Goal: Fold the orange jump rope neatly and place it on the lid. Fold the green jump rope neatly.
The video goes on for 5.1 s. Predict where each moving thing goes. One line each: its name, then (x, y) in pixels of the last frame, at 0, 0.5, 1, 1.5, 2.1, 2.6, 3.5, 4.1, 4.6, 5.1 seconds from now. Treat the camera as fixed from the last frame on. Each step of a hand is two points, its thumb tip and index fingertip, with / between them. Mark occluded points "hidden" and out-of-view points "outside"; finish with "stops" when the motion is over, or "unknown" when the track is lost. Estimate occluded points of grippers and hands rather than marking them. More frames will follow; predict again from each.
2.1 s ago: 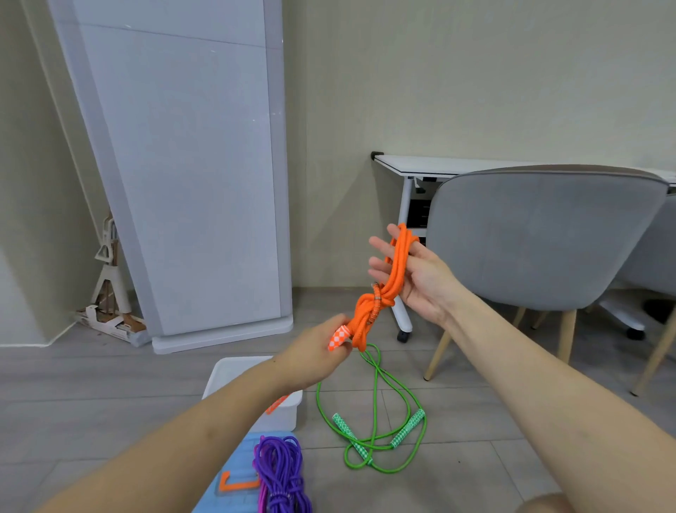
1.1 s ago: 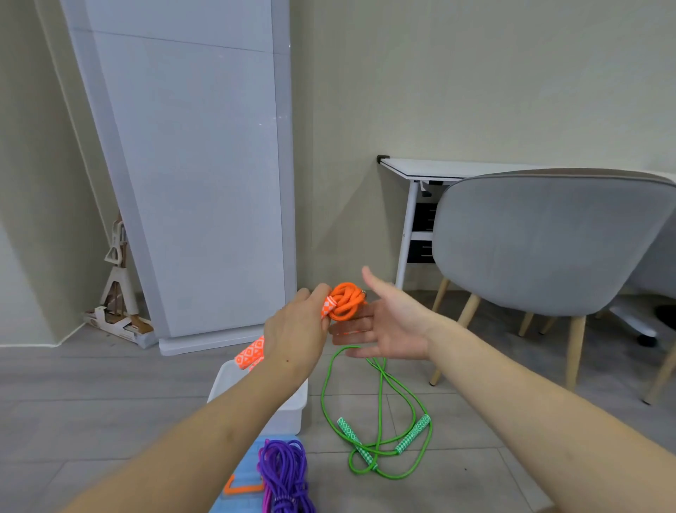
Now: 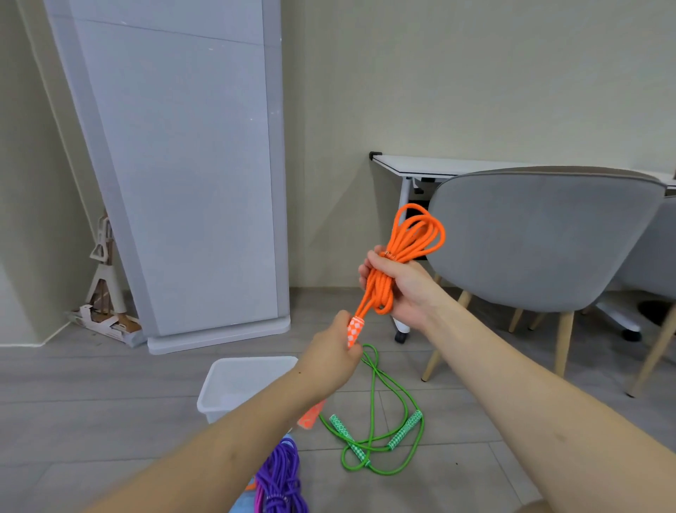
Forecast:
orange jump rope: (388, 264) (350, 312) (285, 444) (271, 479) (295, 487) (294, 489) (296, 495) (322, 463) outside (316, 500)
green jump rope: (375, 415) (375, 415) (375, 415) (375, 415) (375, 415) (375, 415) (375, 415) (375, 415) (370, 408) (383, 401)
left hand: (354, 342)/(349, 336) (345, 402)/(341, 378) outside outside outside outside (278, 493)/(284, 490) (329, 489)/(333, 479) (327, 474)/(327, 471) (338, 355)/(346, 367)
right hand: (367, 256)/(373, 252) (352, 298)/(340, 304) (288, 427)/(284, 432) (272, 469)/(272, 475) (298, 482)/(294, 489) (299, 493)/(298, 499) (306, 489)/(306, 496) (375, 456)/(373, 448) (377, 440)/(379, 439) (383, 351)/(385, 347)

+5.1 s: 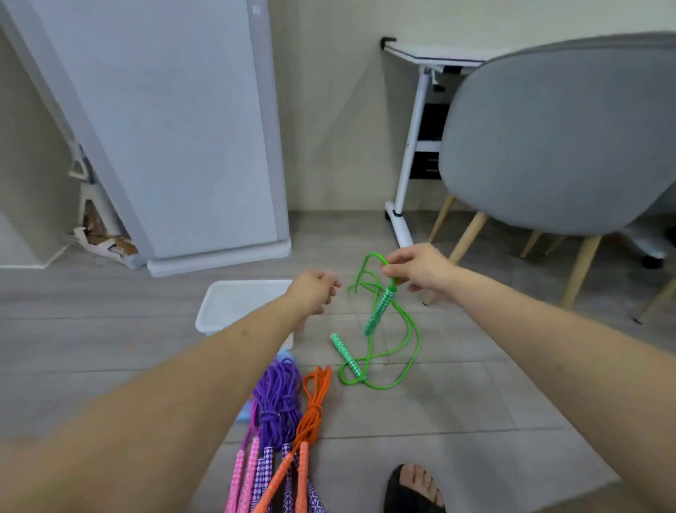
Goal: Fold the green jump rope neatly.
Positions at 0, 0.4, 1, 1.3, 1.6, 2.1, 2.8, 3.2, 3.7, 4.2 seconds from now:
green jump rope: (380, 323) (383, 342) (345, 310) (380, 307) (362, 291) (343, 284) (350, 282) (343, 281) (349, 281) (349, 279)
left hand: (332, 276)/(340, 289) (363, 243)/(362, 268) (304, 192)/(310, 205) (245, 185)/(254, 189) (267, 197)/(280, 202) (276, 193)/(292, 194) (276, 194)/(293, 195) (274, 192)/(290, 193) (287, 200)/(297, 194) (291, 197)/(302, 198)
right hand: (383, 272)/(385, 268) (370, 298)/(374, 290) (344, 240)/(340, 253) (374, 237)/(370, 250) (368, 215)/(350, 211) (310, 200)/(311, 196) (309, 196)/(310, 184) (317, 209)/(308, 198) (324, 200)/(320, 179) (334, 199)/(325, 181)

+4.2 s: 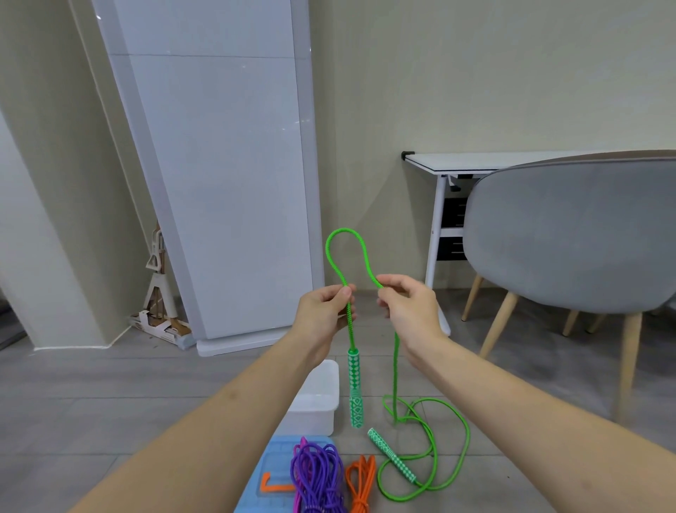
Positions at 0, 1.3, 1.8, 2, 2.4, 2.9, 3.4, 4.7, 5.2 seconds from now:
green jump rope: (395, 362) (352, 337) (356, 332) (356, 333) (365, 339) (362, 339) (336, 318) (361, 320) (363, 321)
left hand: (348, 293)/(356, 293) (349, 304)/(358, 314) (366, 312)/(367, 322) (362, 317)/(367, 327) (369, 325)/(375, 333) (370, 329)/(377, 339) (340, 311)/(347, 317) (361, 313)/(374, 318) (369, 312)/(379, 321)
right hand: (382, 294)/(375, 280) (390, 317)/(387, 317) (378, 322)/(384, 318) (401, 315)/(400, 315) (383, 312)/(383, 310) (380, 315)/(390, 305) (405, 305)/(411, 316) (382, 285)/(380, 285) (380, 287)/(387, 289)

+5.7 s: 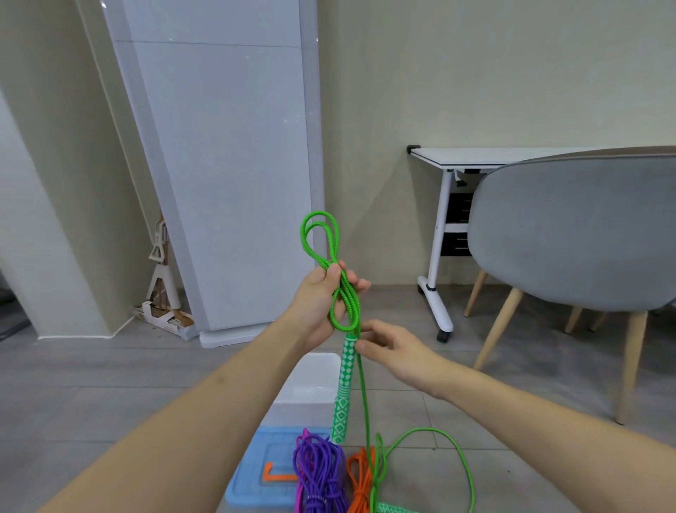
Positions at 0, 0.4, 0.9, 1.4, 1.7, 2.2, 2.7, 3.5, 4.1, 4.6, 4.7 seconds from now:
green jump rope: (340, 288) (314, 282) (333, 302) (363, 317) (360, 322) (355, 335) (307, 303) (339, 293) (349, 297) (315, 284) (298, 281)
left hand: (336, 268)/(347, 270) (313, 261)/(320, 263) (338, 288)/(351, 294) (365, 307)/(384, 316) (365, 311)/(378, 322) (371, 342)/(358, 347) (318, 284)/(309, 299) (345, 275)/(358, 286) (353, 280)/(360, 292) (307, 266)/(318, 271) (288, 262)/(298, 268)
right hand: (356, 345)/(349, 338) (398, 347)/(394, 354) (392, 318)/(384, 317) (374, 310)/(380, 301) (368, 322)/(380, 306) (397, 319)/(403, 307) (429, 301)/(429, 308) (378, 290)/(380, 279) (372, 291)/(355, 282) (369, 319)/(367, 324) (379, 334)/(382, 344)

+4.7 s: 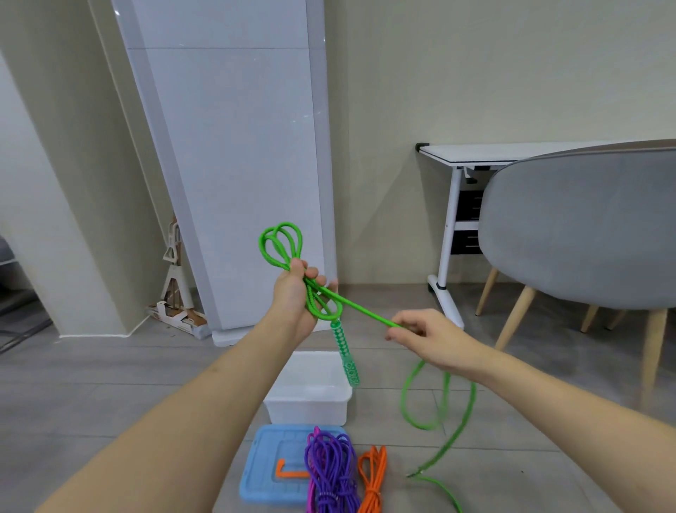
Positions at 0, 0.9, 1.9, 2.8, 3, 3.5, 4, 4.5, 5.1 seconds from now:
green jump rope: (307, 280) (342, 308) (359, 316) (345, 296) (350, 298) (353, 298) (355, 295) (321, 275) (299, 266)
left hand: (297, 261)/(307, 267) (349, 287)/(357, 301) (383, 299)/(384, 313) (352, 265)/(360, 282) (367, 275)/(368, 288) (368, 284)/(368, 295) (365, 281)/(373, 292) (324, 255)/(333, 262) (294, 246)/(306, 251)
right hand: (388, 332)/(391, 342) (375, 334)/(369, 332) (405, 331)/(401, 289) (425, 315)/(416, 310) (417, 293)/(412, 285) (396, 295)/(385, 279) (373, 305)/(385, 294) (398, 335)/(404, 336) (410, 341)/(407, 344)

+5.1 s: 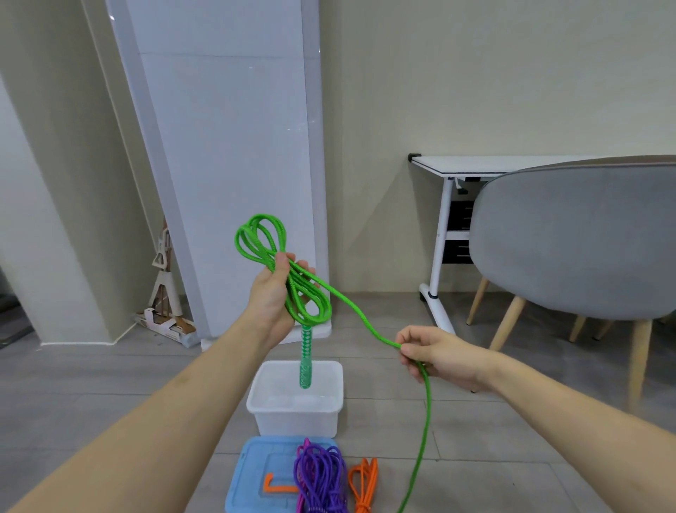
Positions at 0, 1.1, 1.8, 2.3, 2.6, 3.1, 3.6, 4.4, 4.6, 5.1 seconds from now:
green jump rope: (289, 273) (329, 313) (341, 331) (349, 347) (350, 347) (326, 313) (319, 294) (341, 298) (346, 301) (340, 292)
left hand: (285, 253)/(298, 258) (342, 283)/(347, 300) (368, 305)/(366, 329) (373, 358)/(368, 358) (368, 349)/(366, 354) (349, 298)/(337, 305) (329, 271)/(332, 281) (348, 280)/(352, 287) (353, 283)/(367, 293) (343, 273)/(354, 285)
right hand: (401, 349)/(398, 353) (360, 336)/(357, 341) (351, 342)/(369, 325) (380, 343)/(391, 327) (389, 321)/(401, 306) (432, 309)/(440, 324) (436, 305)/(429, 300) (367, 311)/(354, 300) (368, 310)/(356, 301) (373, 309)/(375, 308)

